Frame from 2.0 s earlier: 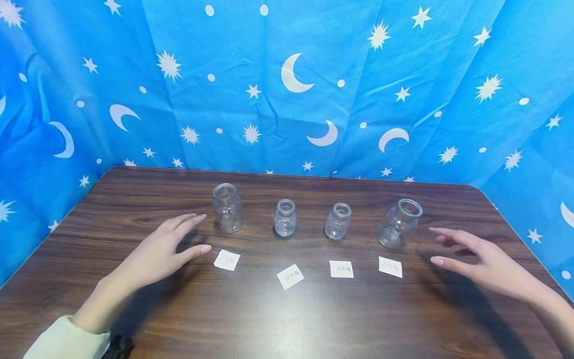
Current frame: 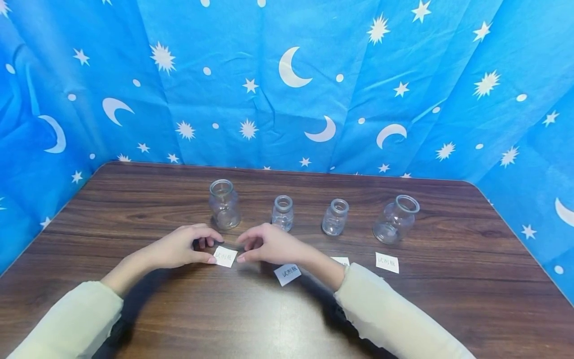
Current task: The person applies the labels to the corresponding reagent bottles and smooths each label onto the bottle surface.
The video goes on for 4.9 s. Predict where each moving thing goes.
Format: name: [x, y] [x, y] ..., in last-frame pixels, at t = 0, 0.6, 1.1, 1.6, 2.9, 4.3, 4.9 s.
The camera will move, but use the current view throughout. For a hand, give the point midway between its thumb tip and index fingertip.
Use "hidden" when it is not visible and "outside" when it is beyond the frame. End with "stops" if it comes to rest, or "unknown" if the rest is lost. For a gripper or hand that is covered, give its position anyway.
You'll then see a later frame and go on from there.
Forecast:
white handwritten label: [224, 256] [224, 257] [224, 257] [223, 258] [229, 253] [236, 251] [234, 250]
left hand: [223, 251] [224, 252] [223, 254] [222, 256] [225, 250] [227, 248] [235, 247]
right hand: [241, 252] [234, 253] [233, 255] [233, 255] [245, 251] [255, 244] [244, 251]

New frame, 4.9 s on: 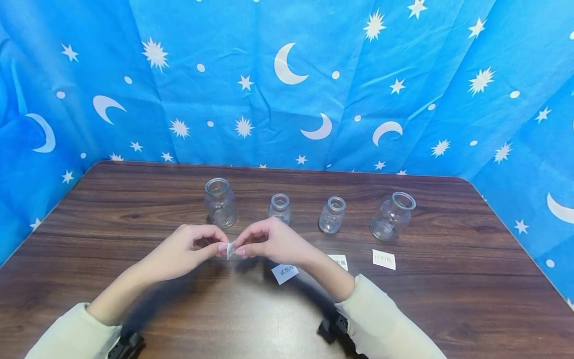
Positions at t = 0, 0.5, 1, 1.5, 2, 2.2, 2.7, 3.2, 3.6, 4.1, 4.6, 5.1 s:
white handwritten label: [231, 250] [236, 252] [240, 250] [247, 253] [248, 251] [248, 249] [245, 244] [243, 244] [239, 240] [237, 233] [235, 232] [229, 228]
blank label backing paper: hidden hidden [232, 250] [219, 252] [217, 256] stops
left hand: [232, 247] [239, 249] [233, 247] [213, 251] [208, 253] [210, 251] [234, 245] [242, 244] [241, 241] [236, 237] [233, 233] [227, 228]
right hand: [241, 250] [241, 252] [249, 249] [261, 250] [263, 249] [263, 248] [259, 243] [250, 240] [249, 237] [251, 237] [248, 236] [243, 234]

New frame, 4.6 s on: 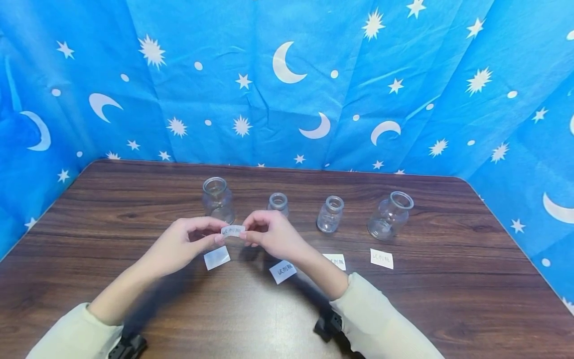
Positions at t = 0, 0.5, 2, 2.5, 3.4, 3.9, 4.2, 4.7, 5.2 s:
white handwritten label: [233, 231] [227, 228] [219, 218] stops
left hand: [231, 233] [225, 227] [214, 220] [216, 222] [213, 221] [210, 213] stops
right hand: [246, 236] [241, 233] [236, 216] [235, 210] stops

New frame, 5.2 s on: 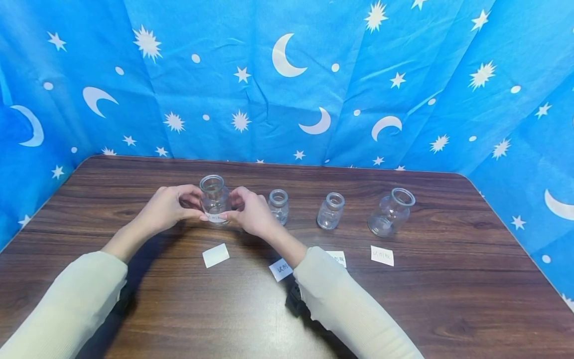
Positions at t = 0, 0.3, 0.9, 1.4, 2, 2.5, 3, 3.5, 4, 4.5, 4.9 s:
left hand: [212, 208] [211, 209] [212, 209] [213, 209] [211, 208] [207, 209] [203, 226] [231, 245] [269, 262] [283, 269] [280, 268]
right hand: [230, 206] [230, 207] [231, 207] [230, 209] [230, 206] [229, 207] [249, 226] [288, 247] [293, 259] stops

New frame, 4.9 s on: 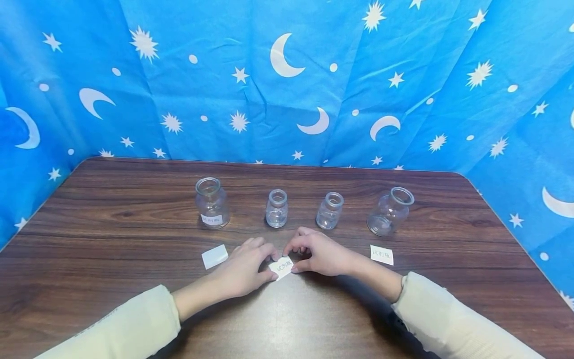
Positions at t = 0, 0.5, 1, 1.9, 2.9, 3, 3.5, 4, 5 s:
white handwritten label: [282, 267] [281, 266] [282, 266] [283, 266] [284, 266] [285, 266] [287, 261] [292, 260] [282, 247]
left hand: [280, 268] [281, 269] [281, 270] [280, 268] [281, 264] [281, 263] [283, 257] [282, 260] [272, 247]
right hand: [292, 263] [292, 263] [293, 263] [293, 264] [296, 262] [296, 262] [298, 257] [300, 253] [301, 246]

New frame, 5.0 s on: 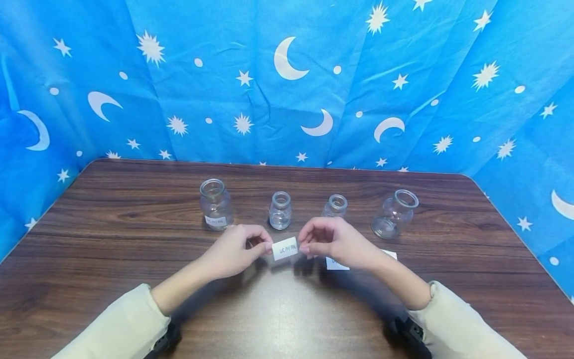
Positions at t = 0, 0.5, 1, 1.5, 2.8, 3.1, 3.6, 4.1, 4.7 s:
white handwritten label: [285, 248] [285, 256] [286, 259] [289, 253] [307, 246] [301, 240] [294, 239] [289, 234] [284, 233]
blank label backing paper: hidden hidden hidden [283, 244] [277, 262] stops
left hand: [275, 248] [286, 256] [288, 258] [280, 253] [271, 246] [289, 244] [292, 241] [291, 239] [283, 235]
right hand: [304, 248] [292, 257] [292, 258] [303, 252] [326, 247] [320, 241] [305, 237] [296, 238] [301, 233]

